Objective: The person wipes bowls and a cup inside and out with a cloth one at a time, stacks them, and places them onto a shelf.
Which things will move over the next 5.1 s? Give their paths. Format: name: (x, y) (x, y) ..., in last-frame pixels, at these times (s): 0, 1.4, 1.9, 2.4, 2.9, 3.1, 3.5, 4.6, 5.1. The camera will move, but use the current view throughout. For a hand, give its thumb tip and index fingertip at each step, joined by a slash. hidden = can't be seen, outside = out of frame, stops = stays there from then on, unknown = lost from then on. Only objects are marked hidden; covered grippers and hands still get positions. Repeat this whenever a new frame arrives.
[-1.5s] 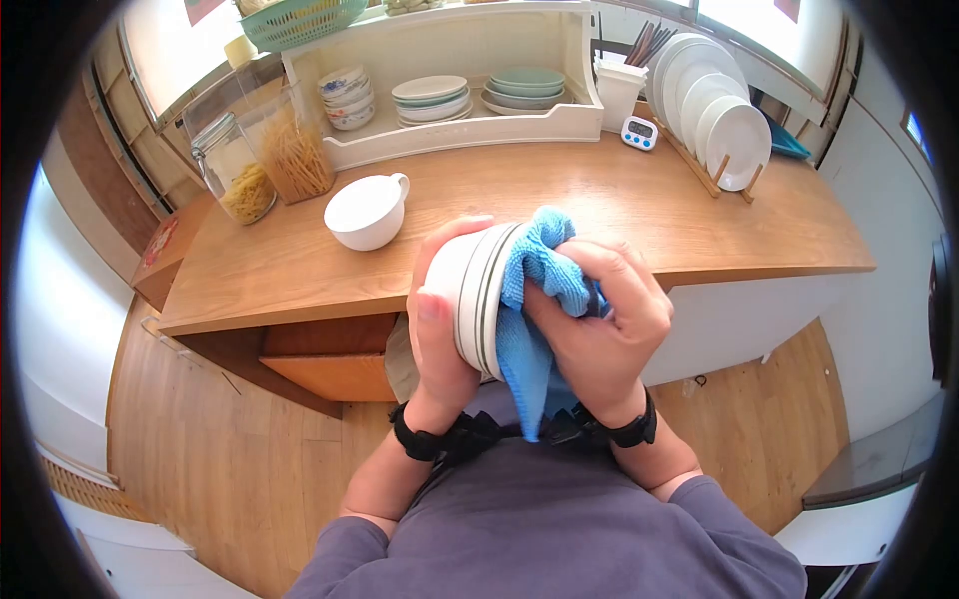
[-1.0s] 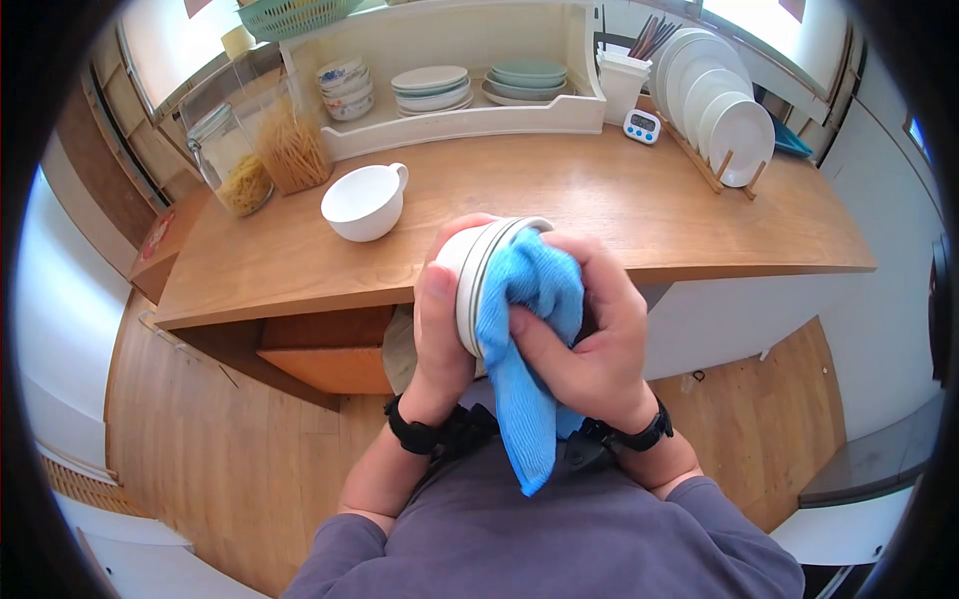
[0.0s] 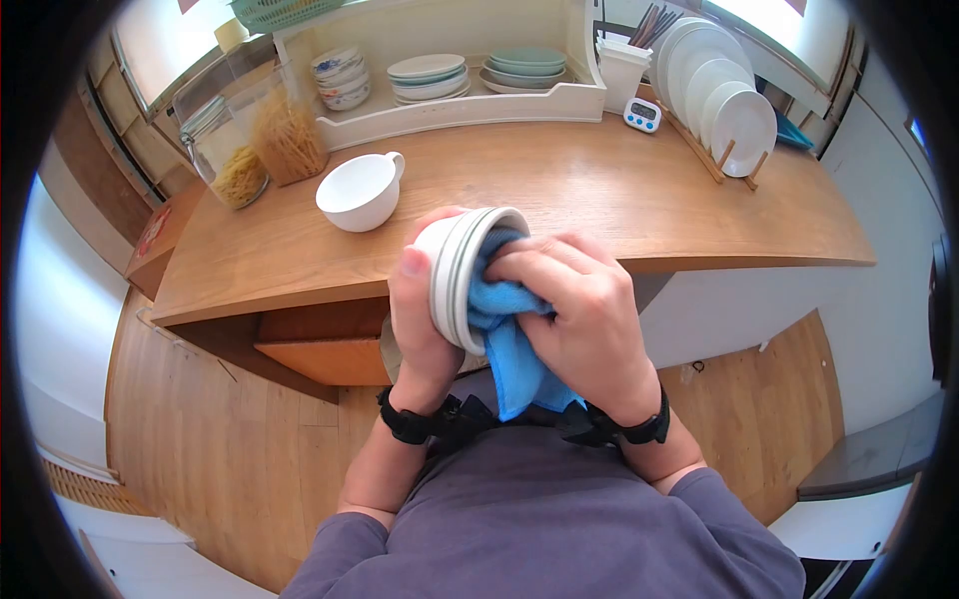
white bowl with green stripes: (463, 276) (486, 291) (451, 236) (505, 304) (348, 149) (344, 162) (356, 173) stops
blue cloth: (512, 329) (516, 372) (513, 322) (588, 309) (596, 291) (591, 296) (584, 300) (544, 195) (558, 200)
left hand: (400, 247)/(468, 207) (424, 269)/(488, 220) (374, 235)/(433, 193) (493, 386)/(467, 298) (372, 173)/(348, 162) (367, 180)/(343, 170) (376, 190)/(356, 184) (384, 201)/(335, 169) (381, 201)/(337, 174)
right hand: (523, 292)/(507, 272) (508, 304)/(496, 275) (472, 327)/(487, 260) (581, 321)/(587, 259) (622, 225)/(615, 216) (605, 233)/(598, 220) (587, 239)/(582, 226) (493, 143)/(507, 126) (494, 156)/(503, 141)

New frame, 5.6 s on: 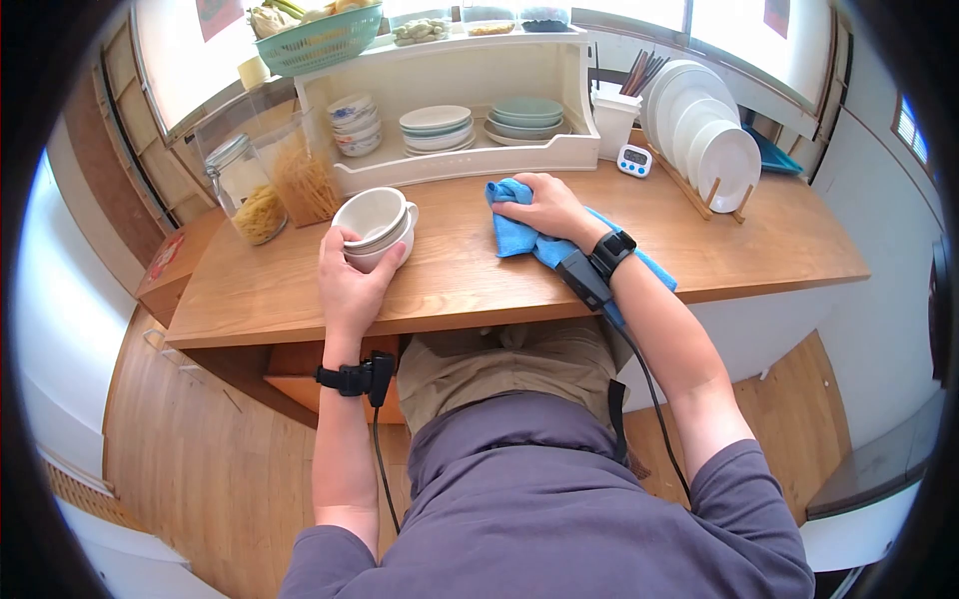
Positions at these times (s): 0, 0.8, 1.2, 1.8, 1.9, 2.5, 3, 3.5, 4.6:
white bowl with green stripes: (373, 220) (378, 133) (369, 111) (380, 133) (381, 134) (380, 137) stops
white cup with handle: (381, 252) (392, 156) (380, 137) (391, 148) (392, 148) (391, 153) (381, 157) stops
blue cloth: (554, 246) (553, 248) (554, 253) (557, 258) (556, 258) (581, 230) stops
left hand: (396, 247)/(361, 240) (398, 150)/(378, 163) (395, 119)/(362, 134) (402, 142)/(369, 153) (402, 143)/(369, 156) (401, 147)/(366, 149) (424, 296)/(398, 314) (422, 459)/(408, 446) (442, 470)/(426, 456)
right hand: (497, 208)/(506, 191) (499, 209)/(510, 190) (499, 207)/(507, 191) (501, 209)/(513, 201) (500, 210)/(512, 201) (522, 202)/(529, 168) (653, 286)/(663, 276) (628, 429)/(629, 435) (599, 365)/(599, 358)

